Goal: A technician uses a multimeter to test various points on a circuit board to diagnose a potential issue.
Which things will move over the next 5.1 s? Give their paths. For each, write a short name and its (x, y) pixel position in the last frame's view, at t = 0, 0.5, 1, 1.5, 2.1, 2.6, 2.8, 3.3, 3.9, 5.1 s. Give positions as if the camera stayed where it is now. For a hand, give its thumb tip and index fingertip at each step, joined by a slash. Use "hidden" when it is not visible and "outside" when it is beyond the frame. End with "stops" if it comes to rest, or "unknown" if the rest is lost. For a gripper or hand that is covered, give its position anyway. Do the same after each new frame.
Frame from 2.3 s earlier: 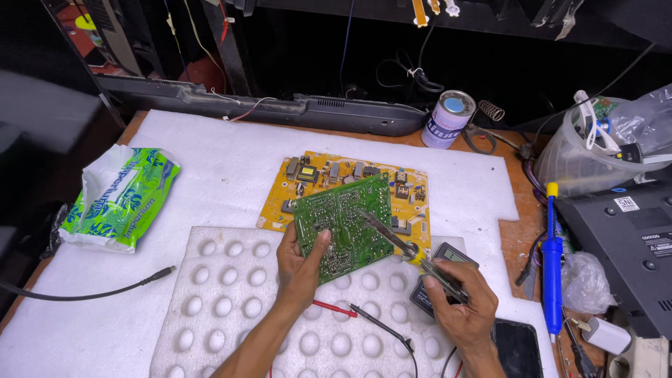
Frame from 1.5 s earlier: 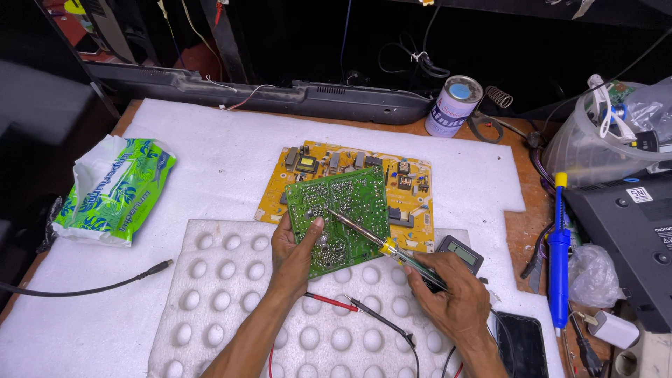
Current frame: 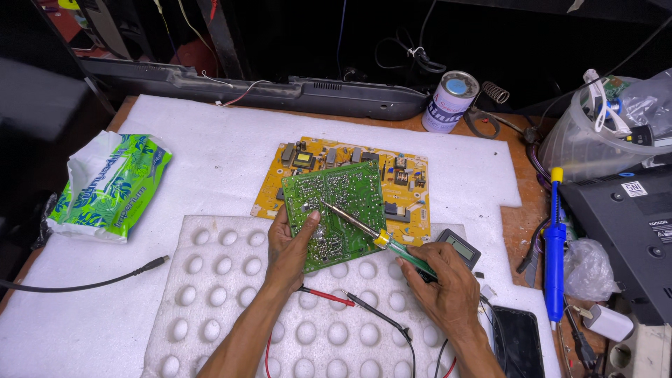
soldering iron with green handle and yellow collar: (383, 239) (383, 240) (382, 240) (383, 241) (383, 240) (384, 240) (385, 240) (383, 240) (382, 240) (419, 227)
left hand: (317, 214)/(308, 196) (317, 213)/(308, 197) (318, 213)/(312, 201) (317, 213)/(309, 195) (317, 214)/(308, 196) (317, 213)/(308, 195) (316, 213)/(309, 196) (316, 213)/(309, 196) (309, 209)/(310, 196) (300, 204)/(306, 196)
right hand: (403, 261)/(410, 249) (403, 261)/(410, 249) (401, 262)/(409, 250) (403, 262)/(411, 250) (403, 262)/(411, 250) (403, 262)/(412, 249) (404, 262)/(412, 249) (402, 262)/(409, 247) (402, 263)/(408, 248) (431, 255)/(437, 236)

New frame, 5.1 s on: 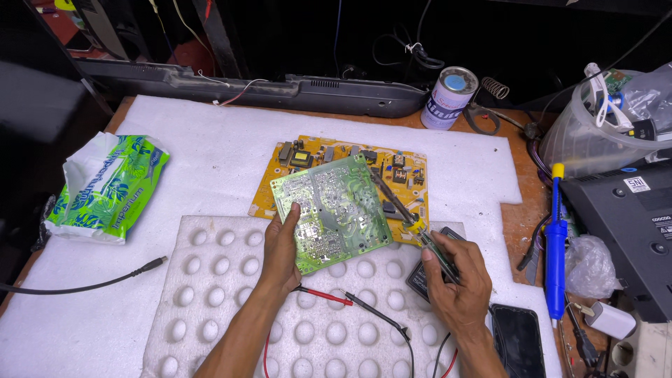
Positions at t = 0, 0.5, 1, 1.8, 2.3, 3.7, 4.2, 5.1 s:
green and yellow circuit board with large black capacitor: (332, 214) (330, 211) (310, 201) (381, 230) (400, 218) (396, 225) (391, 228) (402, 225)
soldering iron with green handle and yellow collar: (416, 226) (446, 212) (449, 180) (449, 194) (475, 181) (451, 168) (443, 171) (467, 181)
small yellow transformer: hidden hidden hidden hidden hidden (352, 240) (375, 240) (372, 245)
left hand: (296, 204)/(303, 196) (294, 206)/(299, 192) (277, 213)/(284, 195) (372, 306)/(335, 244) (331, 257)/(334, 230) (344, 238)/(343, 225) (378, 230)/(373, 226) (376, 256)/(356, 237)
right hand: (428, 254)/(435, 234) (447, 252)/(469, 238) (438, 234)/(429, 210) (420, 245)/(420, 221) (452, 237)/(450, 218) (448, 236)/(443, 218) (441, 239)/(435, 222) (450, 251)/(449, 232)

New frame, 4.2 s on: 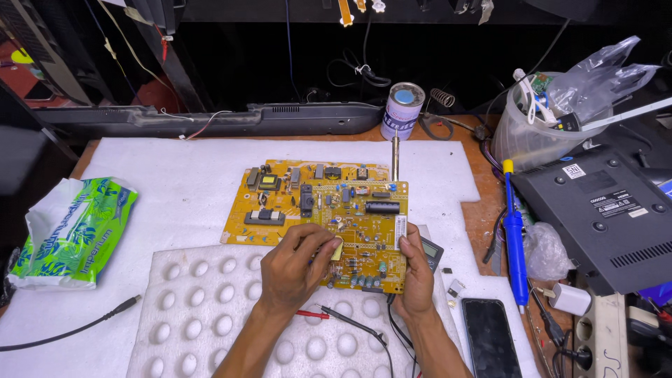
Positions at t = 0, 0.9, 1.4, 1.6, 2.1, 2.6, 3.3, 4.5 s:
soldering iron with green handle and yellow collar: (396, 177) (418, 184) (412, 187) (409, 186) (398, 177) (397, 179) (397, 178) (409, 182)
small yellow transformer: (335, 249) (332, 254) (339, 251) (342, 248) (341, 243) (340, 236) (344, 236) (341, 249)
left hand: (337, 239)/(331, 236) (338, 264)/(314, 248) (337, 263)/(329, 249) (342, 260)/(326, 241) (331, 257)/(340, 236) (336, 250)/(336, 220) (339, 249)/(340, 224) (359, 259)/(336, 236)
right hand: (401, 241)/(395, 226) (411, 251)/(409, 233) (406, 252)/(402, 236) (405, 251)/(401, 236) (402, 241)/(398, 225) (402, 241)/(398, 225) (403, 241)/(397, 224) (408, 252)/(402, 234)

